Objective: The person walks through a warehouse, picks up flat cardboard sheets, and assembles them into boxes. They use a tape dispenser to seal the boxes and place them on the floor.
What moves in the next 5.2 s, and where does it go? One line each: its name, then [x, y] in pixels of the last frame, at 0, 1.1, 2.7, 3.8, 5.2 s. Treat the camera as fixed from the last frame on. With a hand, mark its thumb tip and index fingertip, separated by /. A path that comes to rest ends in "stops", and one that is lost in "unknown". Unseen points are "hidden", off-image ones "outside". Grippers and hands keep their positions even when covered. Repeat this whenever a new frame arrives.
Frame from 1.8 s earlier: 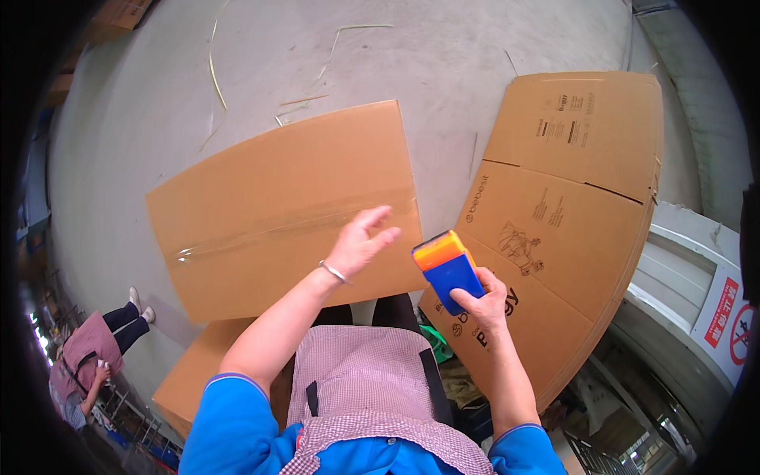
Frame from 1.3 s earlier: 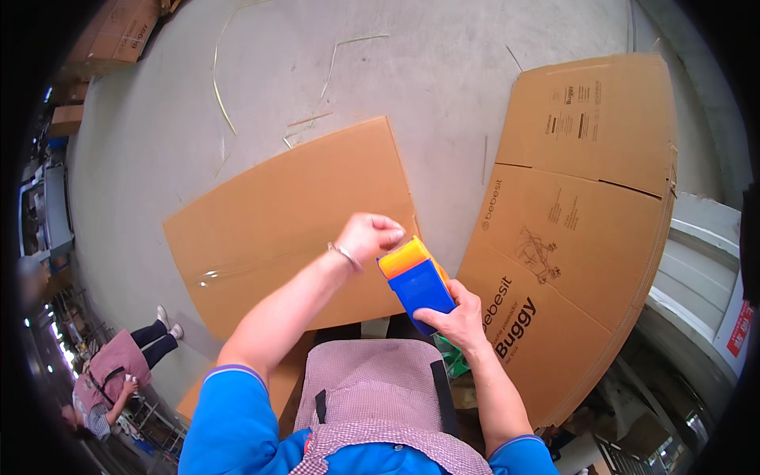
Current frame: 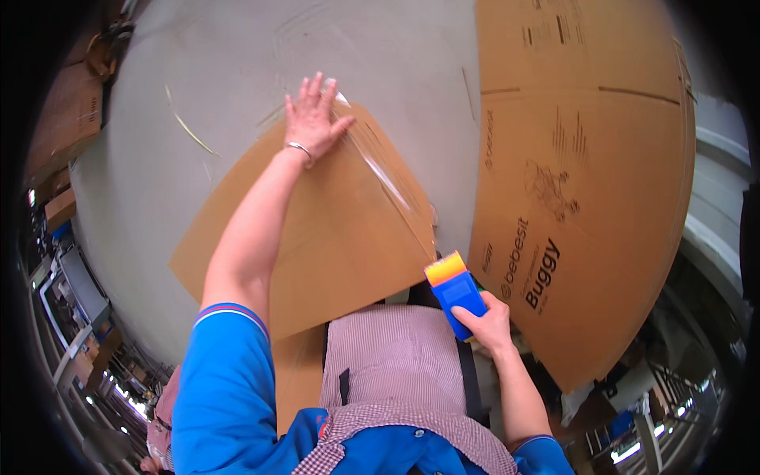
blue, orange and yellow tape dispenser: [456, 292] [453, 280] [401, 225] [400, 299] [366, 367]
taped brown cardboard box: [311, 226] [312, 213] [278, 203] [267, 293] [272, 284]
left hand: [349, 117]/[332, 79] [420, 253]/[416, 238] [301, 304]/[312, 301] [214, 303]/[204, 289] [311, 342]/[311, 343]
right hand: [456, 310]/[468, 300] [438, 286]/[458, 285] [389, 221]/[412, 218] [417, 315]/[424, 306] [379, 384]/[382, 361]

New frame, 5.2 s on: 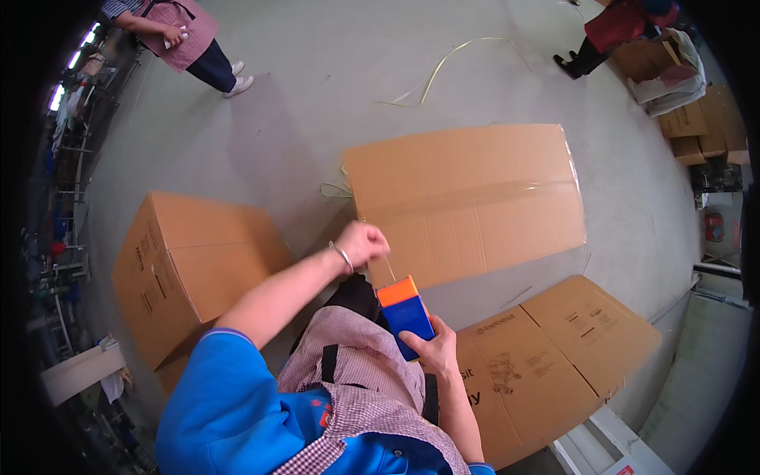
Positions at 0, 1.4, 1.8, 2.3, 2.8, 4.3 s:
blue, orange and yellow tape dispenser: [406, 315] [374, 302] [388, 347] [399, 324] [416, 348] [450, 350]
taped brown cardboard box: [465, 202] [450, 211] [452, 216] [449, 215] [460, 209] [452, 201]
left hand: [384, 246]/[381, 247] [374, 231]/[386, 198] [374, 227]/[385, 196] [379, 314]/[376, 284] [381, 276]/[382, 285] [431, 113]/[440, 113]
right hand: [404, 336]/[419, 325] [371, 309]/[382, 314] [384, 346]/[394, 354] [394, 314]/[406, 328] [411, 345]/[422, 351] [457, 322]/[451, 331]

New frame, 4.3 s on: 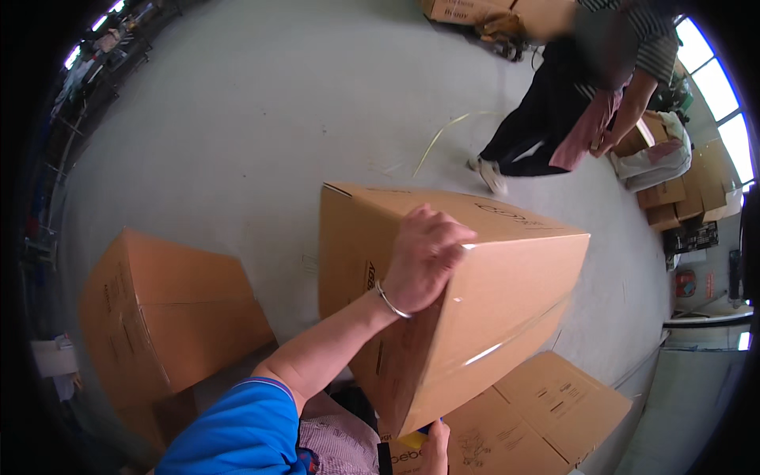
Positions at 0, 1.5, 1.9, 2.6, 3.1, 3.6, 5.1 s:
blue, orange and yellow tape dispenser: [425, 432] [437, 449] [419, 469] outside outside hidden [645, 284]
taped brown cardboard box: [445, 303] [391, 167] stops
brown Buggy cardboard carton: [534, 418] [534, 418] [534, 418] outside [552, 441] [586, 419] [633, 223]
left hand: [462, 250]/[462, 238] [443, 222]/[450, 199] [512, 465]/[521, 471] outside [571, 415]/[588, 416] [611, 344]/[614, 338] [578, 191]/[578, 181]
right hand: [434, 407]/[426, 414] [434, 451]/[431, 453] [416, 467]/[408, 467] outside outside outside [636, 277]/[647, 277]

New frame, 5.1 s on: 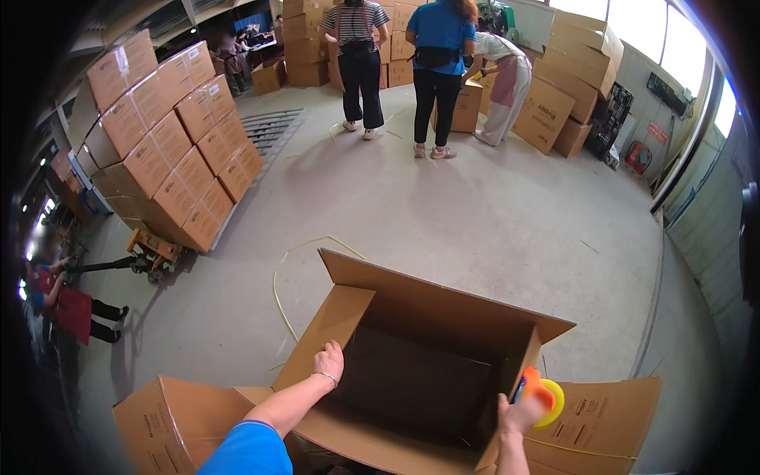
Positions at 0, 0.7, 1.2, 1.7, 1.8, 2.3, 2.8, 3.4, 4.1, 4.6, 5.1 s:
blue, orange and yellow tape dispenser: [538, 397] [524, 337] [538, 294] [523, 150] [513, 149] [491, 191] [448, 167] [442, 169] [417, 167] [461, 177] [514, 196]
brown Buggy cardboard carton: [416, 374] [424, 323] [452, 286] [456, 254] [456, 250] [444, 247] [442, 228] [442, 218] [444, 238] [443, 218] [445, 227]
left hand: [334, 357]/[329, 342] [379, 317]/[370, 314] [449, 280]/[430, 279] [448, 247]/[440, 239] [447, 241]/[439, 233] [439, 219]/[438, 209] [438, 198]/[438, 190] [425, 162]/[430, 168] [379, 197]/[373, 197] [388, 170]/[386, 160] [474, 199]/[473, 184]
right hand: [513, 399]/[540, 381] [523, 346]/[523, 335] [532, 302]/[535, 296] [520, 166]/[528, 155] [511, 161]/[519, 154] [490, 204]/[496, 192] [454, 163]/[453, 169] [446, 164]/[447, 171] [418, 163]/[426, 169] [465, 172]/[471, 181] [515, 193]/[524, 199]

